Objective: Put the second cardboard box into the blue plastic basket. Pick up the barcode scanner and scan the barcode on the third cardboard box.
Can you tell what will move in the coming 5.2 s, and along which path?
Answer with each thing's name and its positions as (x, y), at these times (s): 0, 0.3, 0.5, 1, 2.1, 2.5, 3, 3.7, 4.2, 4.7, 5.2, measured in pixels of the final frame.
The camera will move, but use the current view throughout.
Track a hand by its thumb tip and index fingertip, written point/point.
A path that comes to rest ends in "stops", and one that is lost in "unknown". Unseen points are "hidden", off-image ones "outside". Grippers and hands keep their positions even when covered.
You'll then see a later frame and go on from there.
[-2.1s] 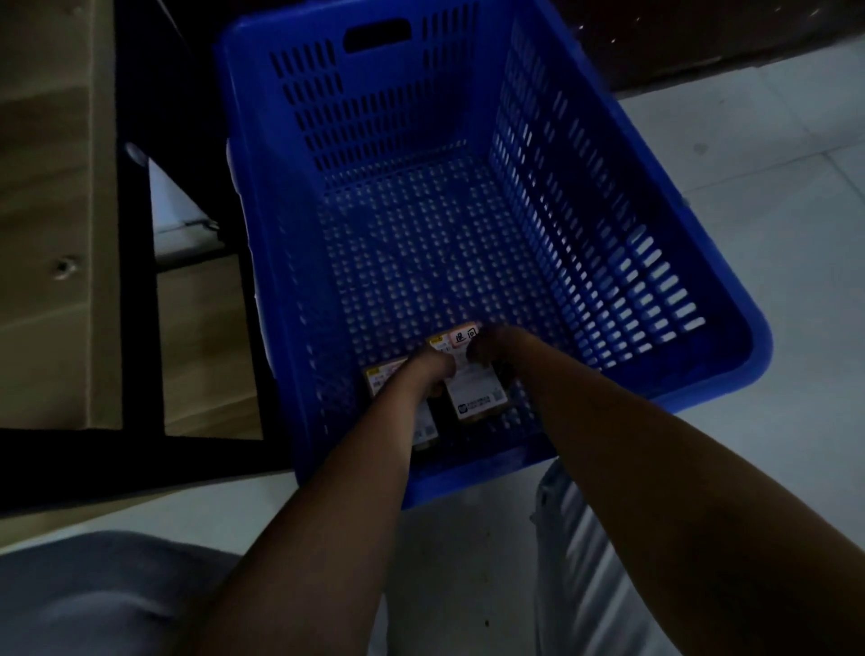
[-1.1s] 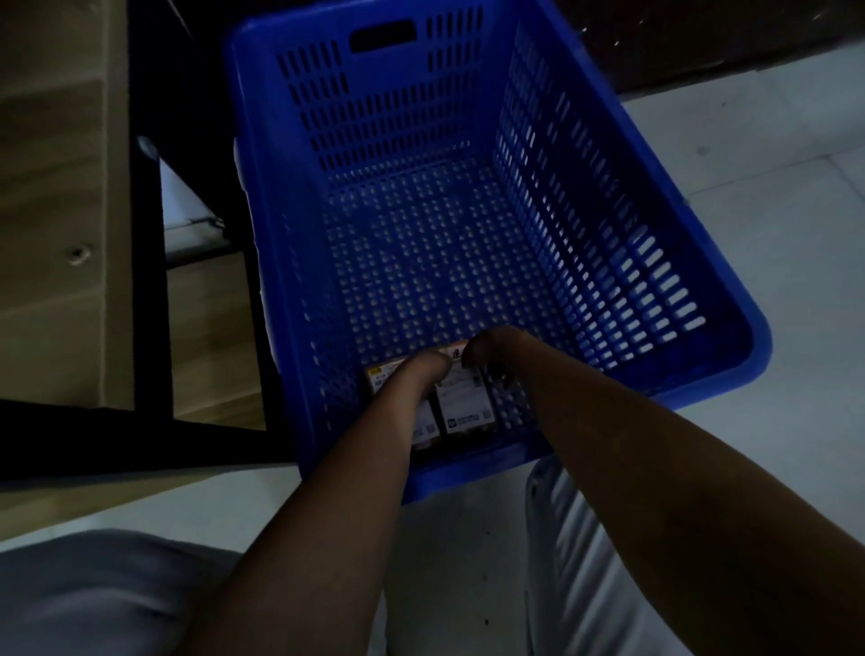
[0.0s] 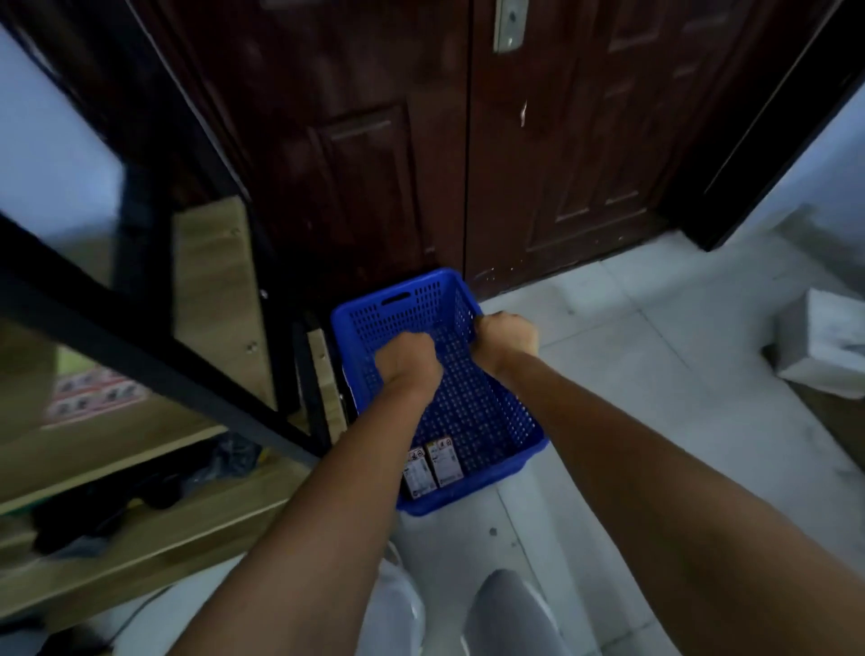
left hand: (420, 357)/(420, 365) (391, 337)/(395, 358) (328, 367)/(322, 401) outside outside outside outside outside outside outside outside
right hand: (483, 337)/(483, 333) (487, 312)/(489, 299) (458, 340)/(463, 317) (41, 507)/(86, 476) outside outside outside outside outside outside outside

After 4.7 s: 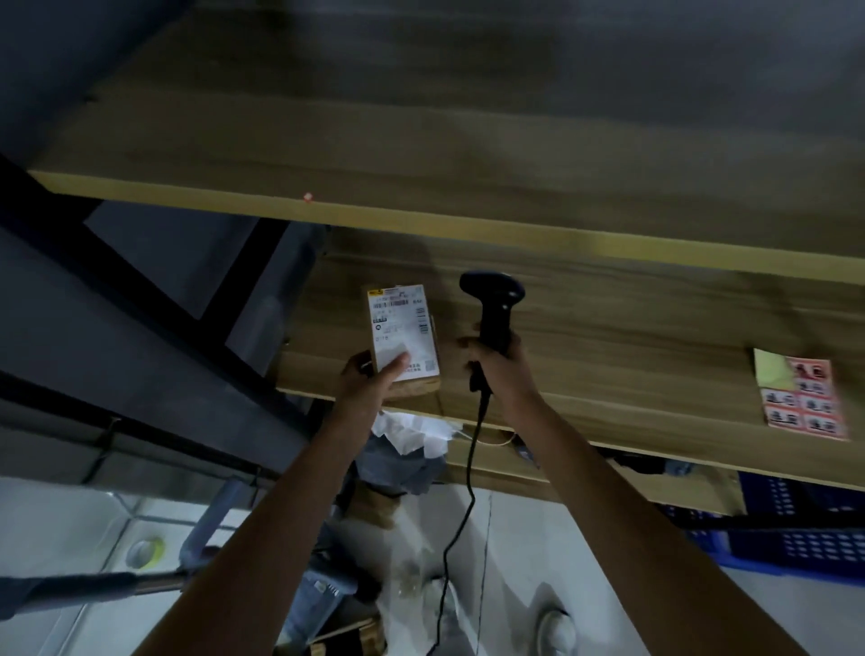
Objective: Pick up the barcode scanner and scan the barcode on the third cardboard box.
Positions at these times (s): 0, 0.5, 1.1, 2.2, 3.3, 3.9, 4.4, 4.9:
small cardboard box with shipping label: (403, 335) (528, 334) (531, 348) (528, 349) (528, 348) (367, 330) (321, 334) (320, 334)
black barcode scanner: (493, 319) (603, 355) (588, 375) (577, 370) (581, 374) (488, 313) (391, 297) (388, 302)
left hand: (412, 358)/(403, 352) (540, 357)/(510, 352) (547, 376)/(525, 362) (543, 379)/(529, 367) (548, 375)/(528, 363) (381, 352)/(371, 349) (339, 354)/(323, 344) (338, 359)/(323, 346)
right hand: (467, 347)/(475, 332) (570, 372)/(590, 358) (555, 398)/(569, 390) (548, 396)/(558, 390) (549, 398)/(562, 389) (471, 325)/(475, 311) (387, 311)/(402, 304) (392, 312)/(407, 307)

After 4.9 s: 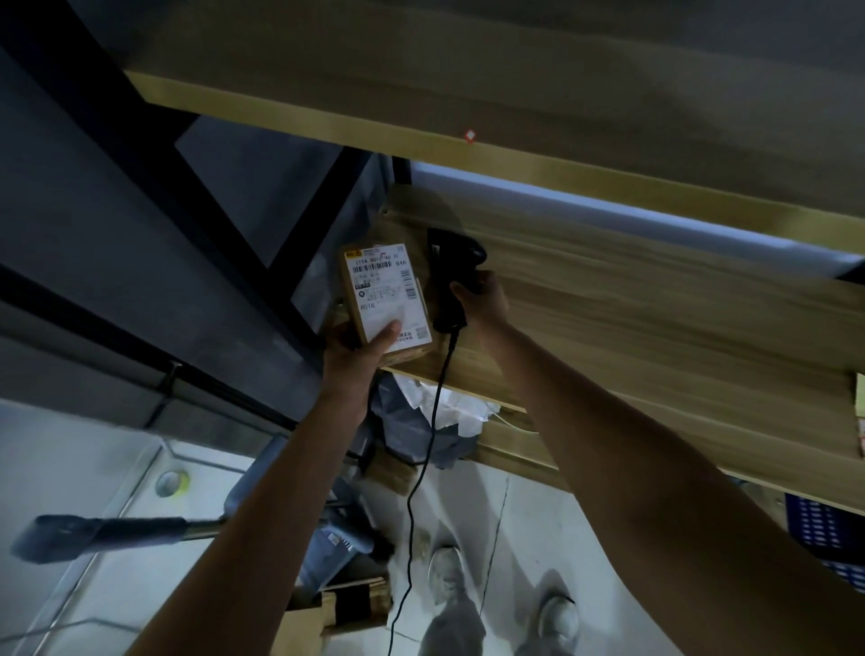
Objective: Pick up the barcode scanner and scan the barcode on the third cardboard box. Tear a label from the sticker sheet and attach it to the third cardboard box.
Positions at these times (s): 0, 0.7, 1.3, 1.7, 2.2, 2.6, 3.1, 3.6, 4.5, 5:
small cardboard box with shipping label: (387, 300) (532, 315) (718, 365) (705, 365) stops
yellow sheet of red stickers: (860, 413) (860, 413) (860, 413) (860, 413) (860, 413) outside (853, 422) (817, 446) (854, 460) (849, 464)
red-bordered label sticker: outside outside outside outside outside outside outside (846, 415) outside outside
left hand: (402, 329)/(388, 313) (540, 348)/(523, 331) (744, 391)/(686, 380) (737, 391)/(665, 384) (714, 387)/(679, 372) (861, 413)/(838, 373) outside/(853, 416) (845, 433)/(799, 408) outside outside
right hand: (455, 285)/(469, 281) (560, 327)/(550, 320) (740, 386)/(724, 376) (730, 381)/(710, 369) (741, 379)/(725, 378) outside outside outside outside outside

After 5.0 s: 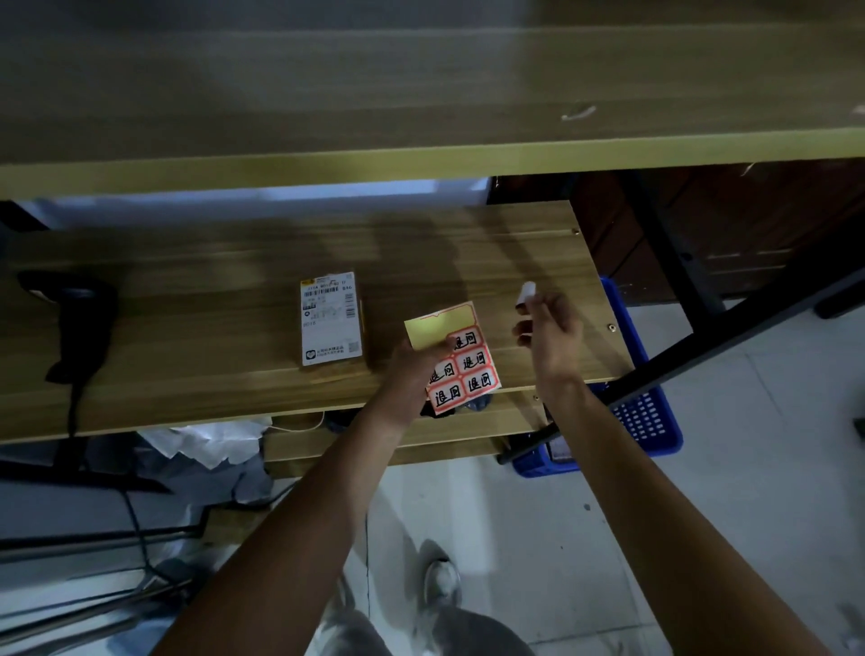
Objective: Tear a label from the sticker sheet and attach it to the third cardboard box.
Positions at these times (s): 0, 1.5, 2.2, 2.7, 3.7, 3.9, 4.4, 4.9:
small cardboard box with shipping label: (330, 321) (330, 321) (344, 316) (345, 316) (346, 310) (348, 310) (351, 339) (350, 352)
yellow sheet of red stickers: (454, 357) (505, 325) stops
red-bordered label sticker: (526, 292) (396, 332) (346, 279) (346, 283) (347, 280) (350, 278) (349, 301) (350, 316)
left hand: (458, 341)/(457, 336) (380, 321)/(376, 328) (319, 274)/(311, 281) (316, 277)/(309, 284) (322, 278)/(300, 278) (321, 279)/(295, 270) (329, 296)/(315, 288) (319, 308)/(313, 304)
right hand: (531, 298)/(527, 305) (393, 326)/(399, 323) (354, 270)/(363, 268) (348, 275)/(367, 276) (347, 277)/(361, 283) (342, 278)/(367, 280) (348, 293)/(356, 301) (354, 305)/(353, 315)

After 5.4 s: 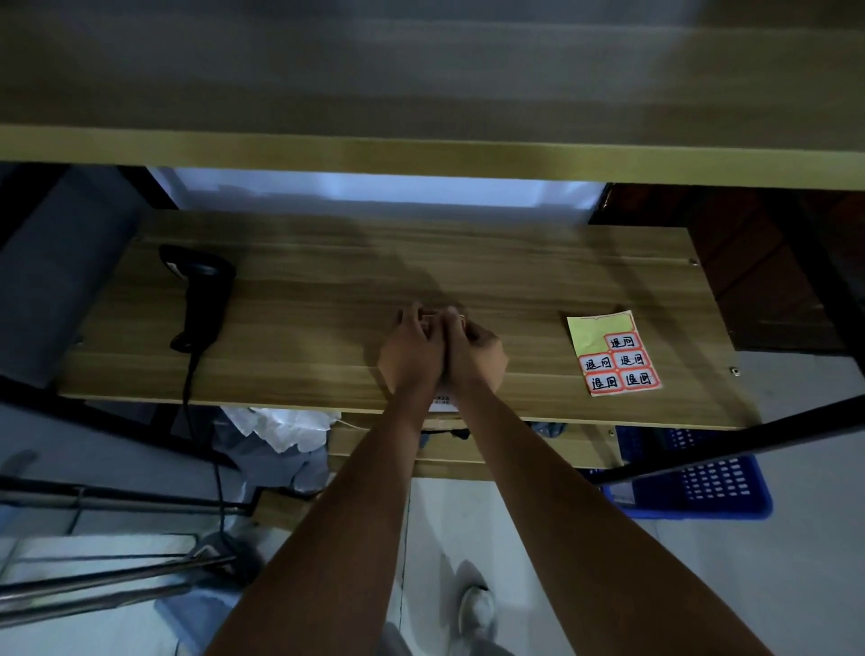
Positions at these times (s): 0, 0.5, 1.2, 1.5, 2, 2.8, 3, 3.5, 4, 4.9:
left hand: (433, 310)/(419, 307) (420, 314)/(420, 310) (432, 315)/(423, 314) (429, 315)/(423, 311) (427, 314)/(422, 314) (414, 314)/(423, 313) (413, 312)/(425, 315) (427, 315)/(422, 310) (429, 315)/(423, 313) (418, 316)/(422, 314)
right hand: (456, 307)/(447, 328) (468, 313)/(461, 332) (446, 313)/(457, 333) (463, 312)/(458, 325) (453, 308)/(455, 332) (430, 316)/(457, 327) (446, 312)/(459, 325) (453, 313)/(456, 330) (445, 314)/(456, 329) (469, 312)/(461, 323)

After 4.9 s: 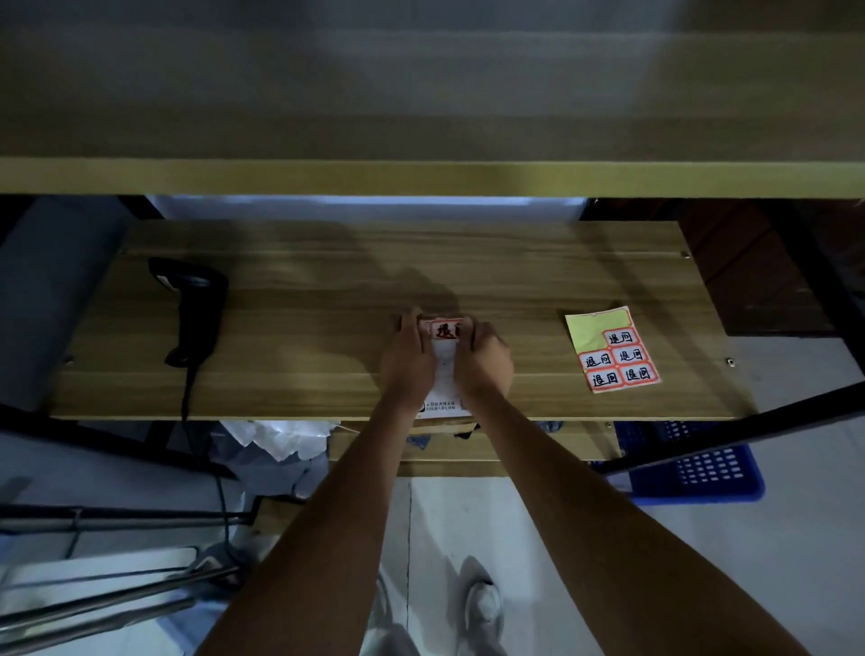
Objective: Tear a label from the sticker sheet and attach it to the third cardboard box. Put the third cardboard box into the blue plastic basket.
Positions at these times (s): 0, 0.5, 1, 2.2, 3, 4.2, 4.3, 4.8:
small cardboard box with shipping label: (443, 368) (444, 371) (442, 365) (660, 464) outside (846, 414) (841, 406) (824, 410)
red-bordered label sticker: (446, 329) (449, 329) (455, 323) (686, 418) outside (857, 376) (855, 370) (831, 375)
left hand: (419, 321)/(422, 318) (416, 315)/(427, 315) (445, 358)/(435, 350) (649, 469)/(628, 448) outside (837, 419)/(803, 408) (831, 411)/(797, 400) (815, 414)/(787, 406)
right hand: (470, 315)/(462, 325) (477, 310)/(461, 341) (458, 358)/(451, 355) (690, 485)/(692, 467) outside outside outside (856, 409)/(843, 405)

